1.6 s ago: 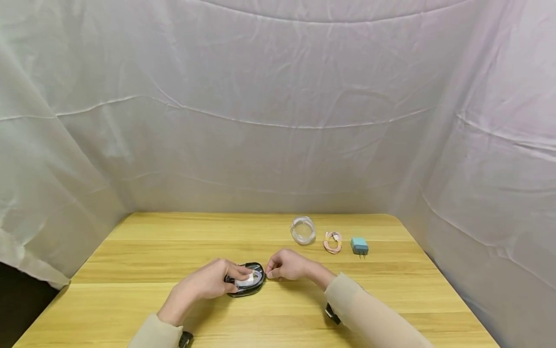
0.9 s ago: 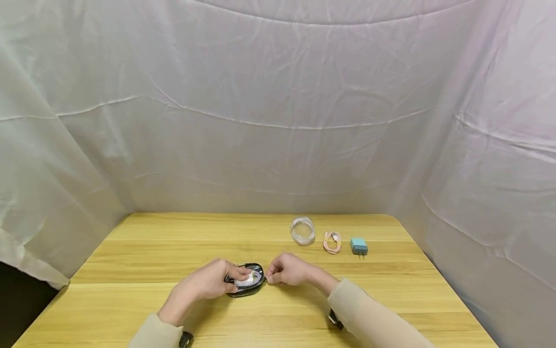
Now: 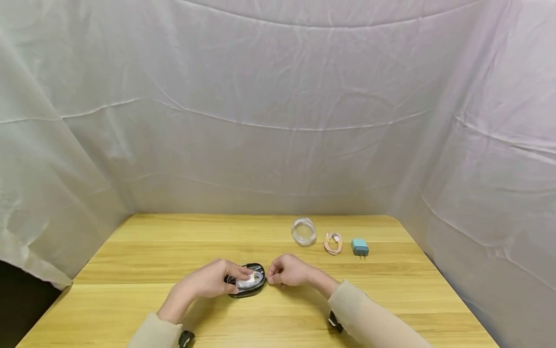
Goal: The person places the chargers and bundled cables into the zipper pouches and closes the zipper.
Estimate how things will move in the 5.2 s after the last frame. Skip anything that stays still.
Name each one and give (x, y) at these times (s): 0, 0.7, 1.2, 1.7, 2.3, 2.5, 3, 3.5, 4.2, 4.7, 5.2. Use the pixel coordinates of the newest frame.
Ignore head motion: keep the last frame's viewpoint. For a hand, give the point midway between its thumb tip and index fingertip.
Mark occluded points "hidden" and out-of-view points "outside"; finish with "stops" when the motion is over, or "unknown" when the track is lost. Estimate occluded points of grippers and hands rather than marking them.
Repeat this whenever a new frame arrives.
right hand: (270, 282) (268, 274) (265, 270) (265, 271) (267, 272) (268, 273) (269, 275) (269, 276) (269, 281) stops

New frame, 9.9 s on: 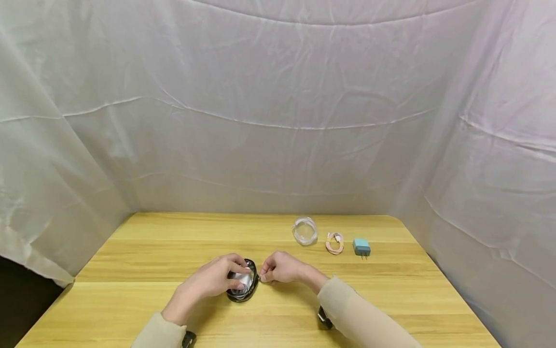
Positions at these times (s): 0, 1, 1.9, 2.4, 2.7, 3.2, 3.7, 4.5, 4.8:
right hand: (264, 280) (265, 284) (264, 287) (263, 290) (263, 293) (262, 294) (261, 292) (264, 284) (264, 281)

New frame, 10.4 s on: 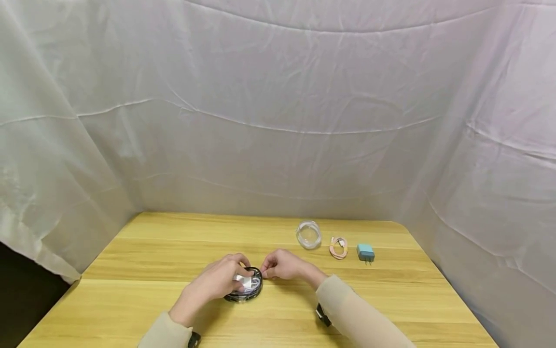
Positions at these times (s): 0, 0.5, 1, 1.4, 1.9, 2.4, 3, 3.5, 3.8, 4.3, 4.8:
right hand: (264, 276) (265, 277) (266, 278) (268, 279) (269, 280) (269, 281) (270, 283) (270, 285) (270, 286) (270, 289) (270, 292)

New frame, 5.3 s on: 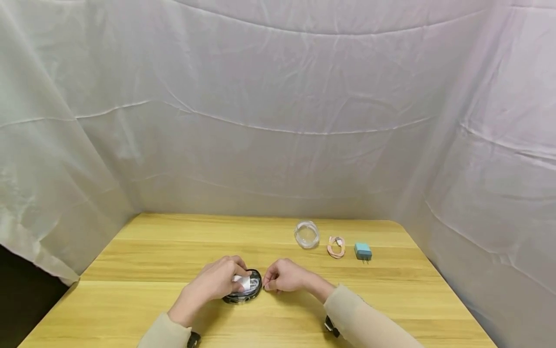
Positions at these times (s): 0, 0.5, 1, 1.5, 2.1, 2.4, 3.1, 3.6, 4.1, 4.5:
right hand: (268, 289) (267, 284) (264, 275) (259, 272) (260, 274) (262, 275) (264, 279) stops

